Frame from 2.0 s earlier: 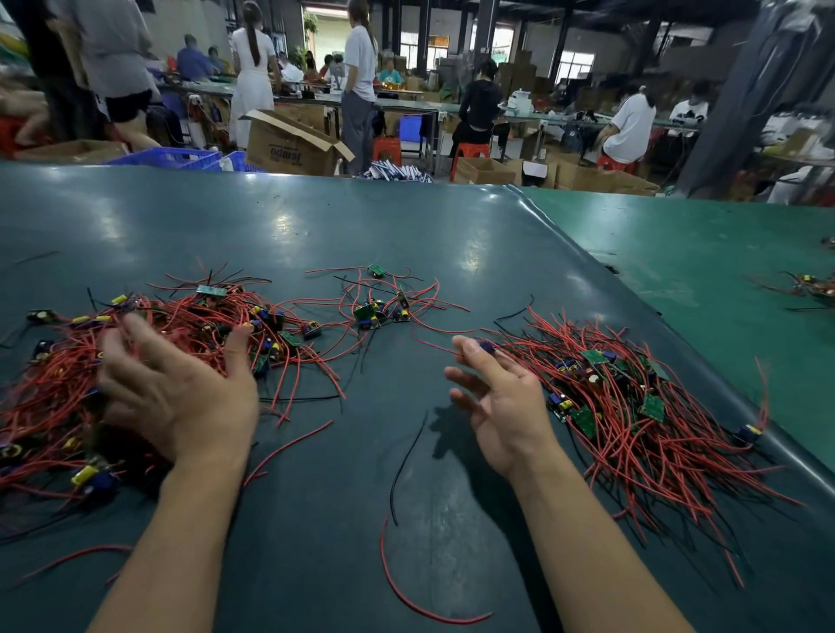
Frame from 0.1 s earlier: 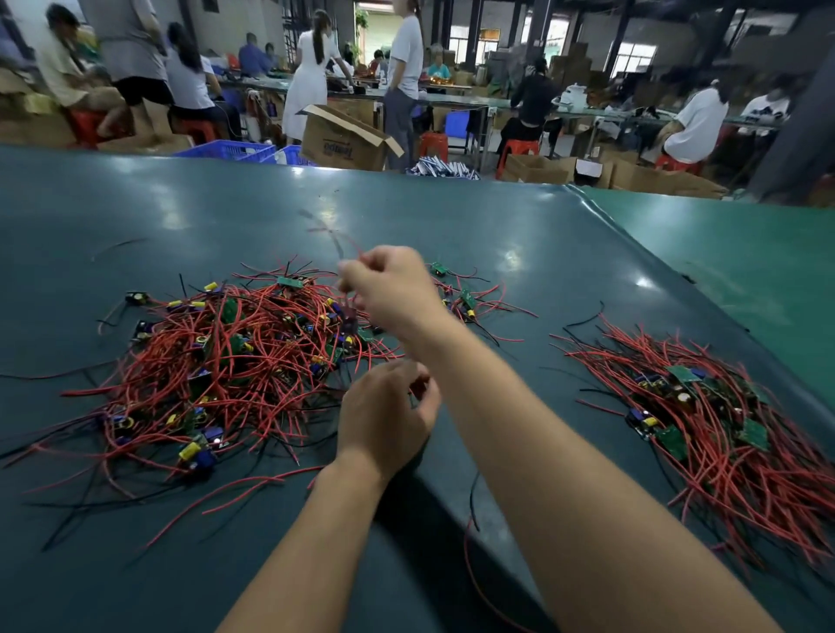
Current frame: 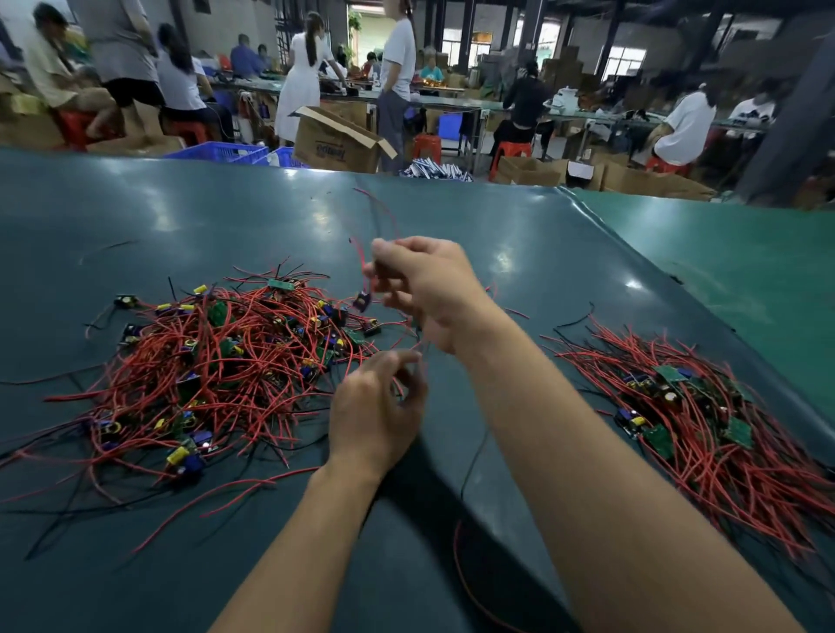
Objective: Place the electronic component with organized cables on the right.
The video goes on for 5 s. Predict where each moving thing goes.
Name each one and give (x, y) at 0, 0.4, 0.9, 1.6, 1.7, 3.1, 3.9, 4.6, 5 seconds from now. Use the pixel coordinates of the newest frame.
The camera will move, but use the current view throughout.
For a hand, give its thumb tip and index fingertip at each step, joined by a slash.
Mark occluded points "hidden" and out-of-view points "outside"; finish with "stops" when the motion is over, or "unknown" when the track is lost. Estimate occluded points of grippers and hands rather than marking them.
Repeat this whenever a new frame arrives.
small green circuit board with red and black wires: (361, 300) (417, 329) (447, 377) (469, 371) (474, 376) (475, 386) (467, 380) (454, 370) (462, 370)
left hand: (419, 363)/(417, 363) (409, 337)/(410, 331) (430, 356)/(428, 360) (472, 385)/(462, 363) (474, 391)/(466, 372) (482, 402)/(462, 384) (471, 394)/(456, 378) (460, 381)/(446, 368) (467, 386)/(452, 371)
right hand: (373, 247)/(379, 256) (416, 307)/(421, 304) (452, 355)/(459, 357) (485, 370)/(478, 380) (483, 372)/(476, 384) (566, 359)/(556, 353) (580, 349)/(568, 353) (562, 353)/(580, 346) (534, 363)/(534, 370)

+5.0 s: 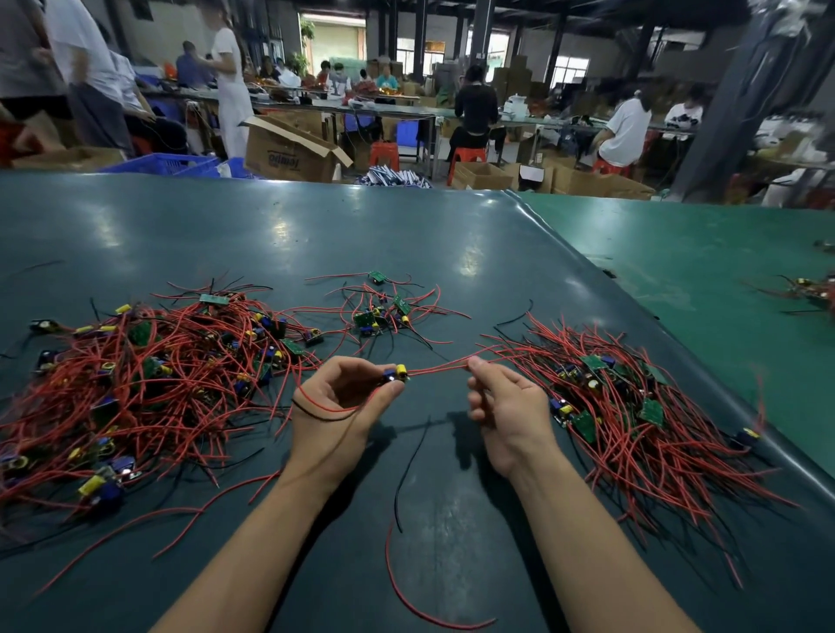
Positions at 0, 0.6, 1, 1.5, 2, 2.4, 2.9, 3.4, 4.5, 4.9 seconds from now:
small green circuit board with red and black wires: (395, 373) (399, 369) (402, 365) (396, 360) (405, 380) (401, 388) (412, 400) (392, 384) (436, 370) (541, 371)
left hand: (399, 388)/(384, 375) (373, 388)/(377, 364) (398, 382)/(393, 353) (396, 374)/(395, 342) (405, 387)/(400, 364) (399, 394)/(398, 373) (411, 410)/(411, 389) (389, 390)/(386, 369) (372, 376)/(381, 351) (242, 348)/(234, 333)
right hand: (466, 362)/(466, 368) (388, 400)/(385, 353) (426, 375)/(426, 372) (435, 367)/(421, 362) (449, 356)/(433, 367) (493, 350)/(481, 353) (511, 360)/(504, 350) (496, 348)/(479, 351) (435, 362)/(429, 391) (549, 345)/(532, 369)

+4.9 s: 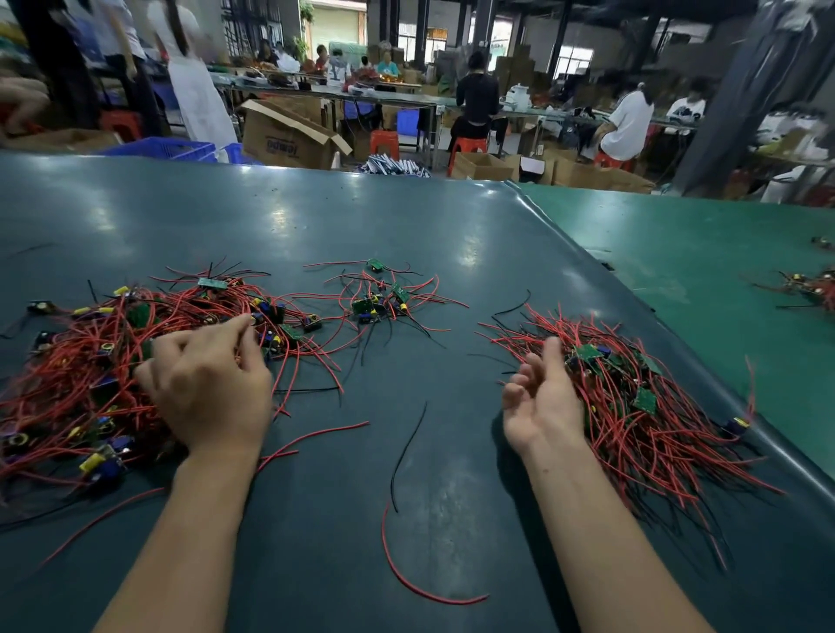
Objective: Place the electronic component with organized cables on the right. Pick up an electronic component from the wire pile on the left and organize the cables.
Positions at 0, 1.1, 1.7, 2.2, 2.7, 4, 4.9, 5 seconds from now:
small circuit board with yellow and blue parts and wires: hidden hidden hidden hidden hidden (481, 354) (425, 369) (416, 360)
left hand: (242, 331)/(234, 316) (179, 328)/(162, 307) (182, 322)/(177, 312) (229, 337)/(210, 316) (255, 312)/(257, 287) (305, 368)/(292, 366) (353, 336)/(370, 369) (342, 330)/(365, 363)
right hand: (546, 333)/(529, 357) (432, 368)/(430, 390) (429, 368)/(427, 391) (424, 376)/(425, 400) (424, 374)/(422, 390) (493, 338)/(479, 339) (437, 351)/(428, 368) (429, 359)/(422, 360)

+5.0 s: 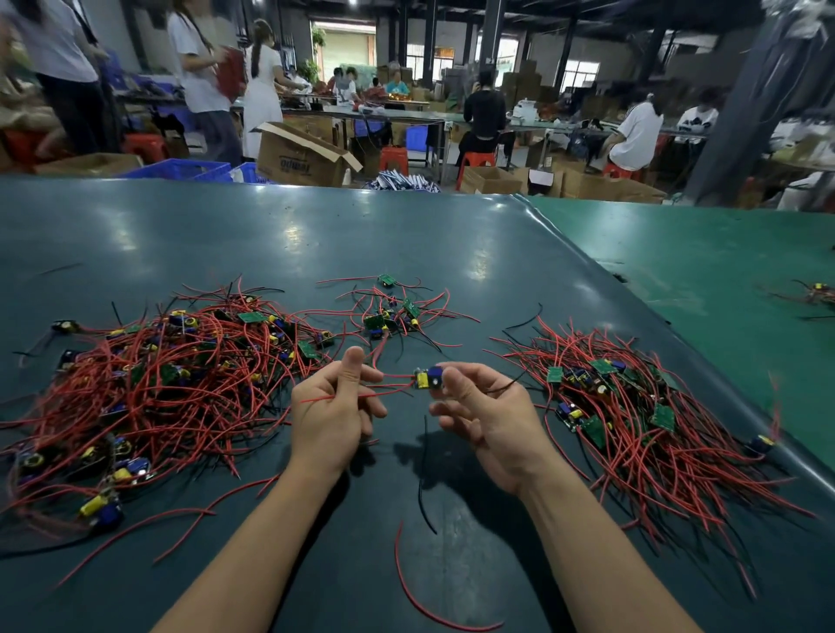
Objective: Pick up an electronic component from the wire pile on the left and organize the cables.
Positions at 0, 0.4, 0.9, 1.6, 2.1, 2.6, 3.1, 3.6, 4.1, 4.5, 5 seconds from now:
small circuit board with yellow and blue parts and wires: (428, 378) (457, 354) (411, 268) (433, 271) stops
small circuit board with yellow and blue parts and wires: hidden hidden hidden (421, 380) (425, 401) (427, 407) (427, 408) (421, 383) (424, 392) (438, 399) (439, 406)
left hand: (355, 348)/(377, 381) (388, 361)/(391, 390) (360, 391)/(355, 380) (392, 371)/(390, 365) (410, 393)/(422, 383) (416, 399)/(424, 395) (422, 411)/(419, 405) (415, 395)/(408, 379) (429, 407)/(424, 386) (439, 412)/(432, 395) (439, 419)/(435, 405)
right hand: (441, 377)/(434, 377) (465, 360)/(462, 355) (401, 311)/(398, 316) (426, 369)/(415, 372) (419, 393)/(425, 390) (422, 392)/(436, 394) (425, 396)/(430, 399) (438, 382)/(434, 366) (430, 375)/(417, 390) (447, 377)/(441, 359) (474, 373)/(470, 359)

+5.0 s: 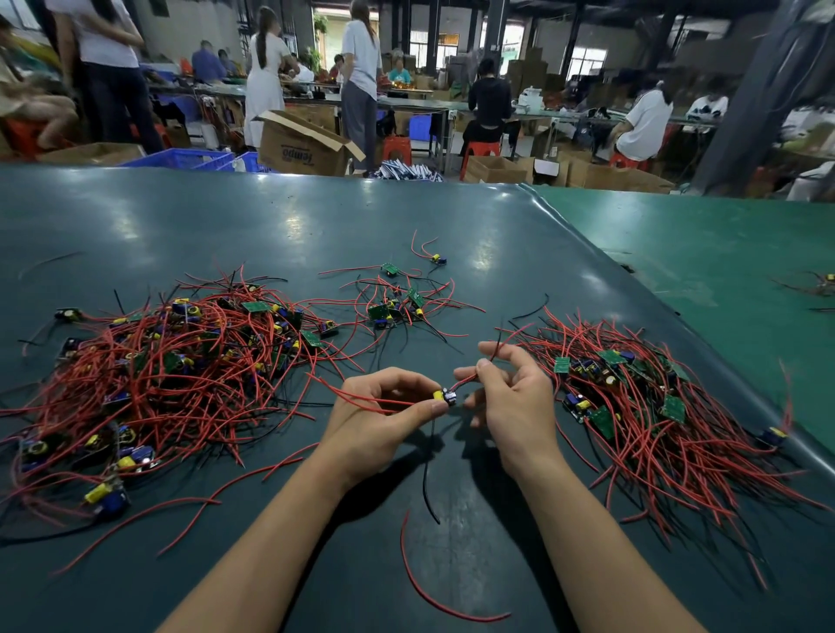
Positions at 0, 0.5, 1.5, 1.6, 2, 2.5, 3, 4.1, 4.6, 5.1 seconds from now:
small circuit board with yellow and blue parts and wires: (445, 397) (448, 400) (438, 392) (444, 400) (446, 402) (446, 402) (444, 401) (414, 396) (414, 423) (415, 432)
left hand: (445, 409)/(441, 395) (445, 411)/(443, 398) (438, 405)/(432, 390) (445, 412)/(439, 395) (447, 413)/(443, 399) (447, 415)/(443, 400) (446, 412)/(441, 399) (417, 383)/(434, 385) (434, 402)/(425, 413) (444, 424)/(416, 426)
right hand: (480, 364)/(476, 349) (497, 358)/(486, 354) (467, 353)/(461, 366) (460, 366)/(455, 375) (504, 352)/(484, 374) (530, 349)/(498, 357) (531, 350)/(518, 340) (431, 372)/(421, 373) (435, 375)/(430, 382) (469, 361)/(459, 359)

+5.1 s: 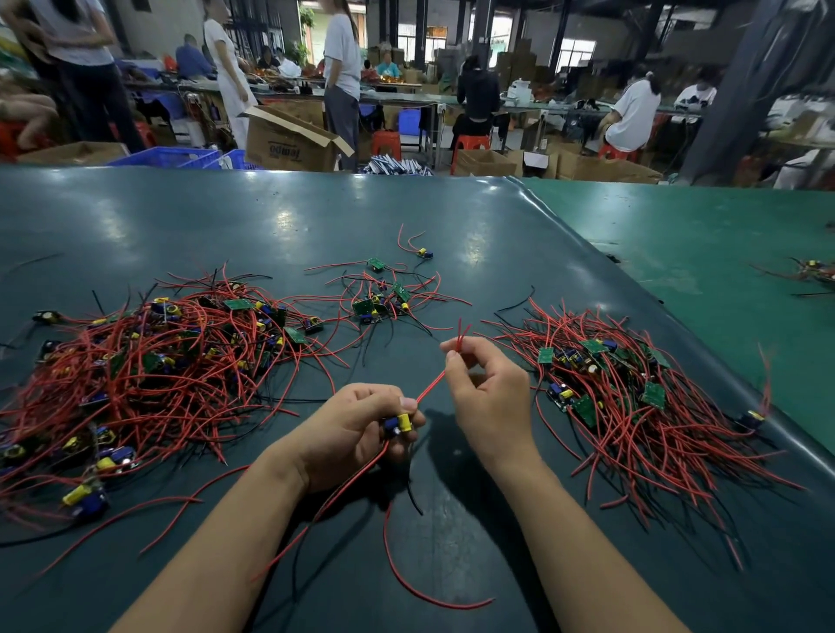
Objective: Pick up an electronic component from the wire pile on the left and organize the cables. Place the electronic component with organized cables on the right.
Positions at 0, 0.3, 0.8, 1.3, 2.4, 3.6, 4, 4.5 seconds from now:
small circuit board with yellow and blue parts and wires: (398, 424) (398, 428) (397, 401) (466, 344) (608, 403) stops
green circuit board with red wires: (237, 304) (237, 304) (237, 304) (237, 304) (237, 304) hidden (246, 305) (420, 342)
left hand: (425, 415)/(397, 418) (417, 413)/(401, 423) (401, 370)/(420, 376) (409, 372)/(424, 404) (215, 364)/(177, 342) (292, 326)/(279, 345) (244, 313)/(242, 302) (392, 356)/(412, 337)
right hand: (451, 353)/(441, 351) (477, 345)/(463, 346) (395, 390)/(395, 408) (469, 337)/(463, 356) (468, 353)/(452, 366) (429, 368)/(420, 387) (428, 370)/(419, 390) (430, 339)/(404, 357)

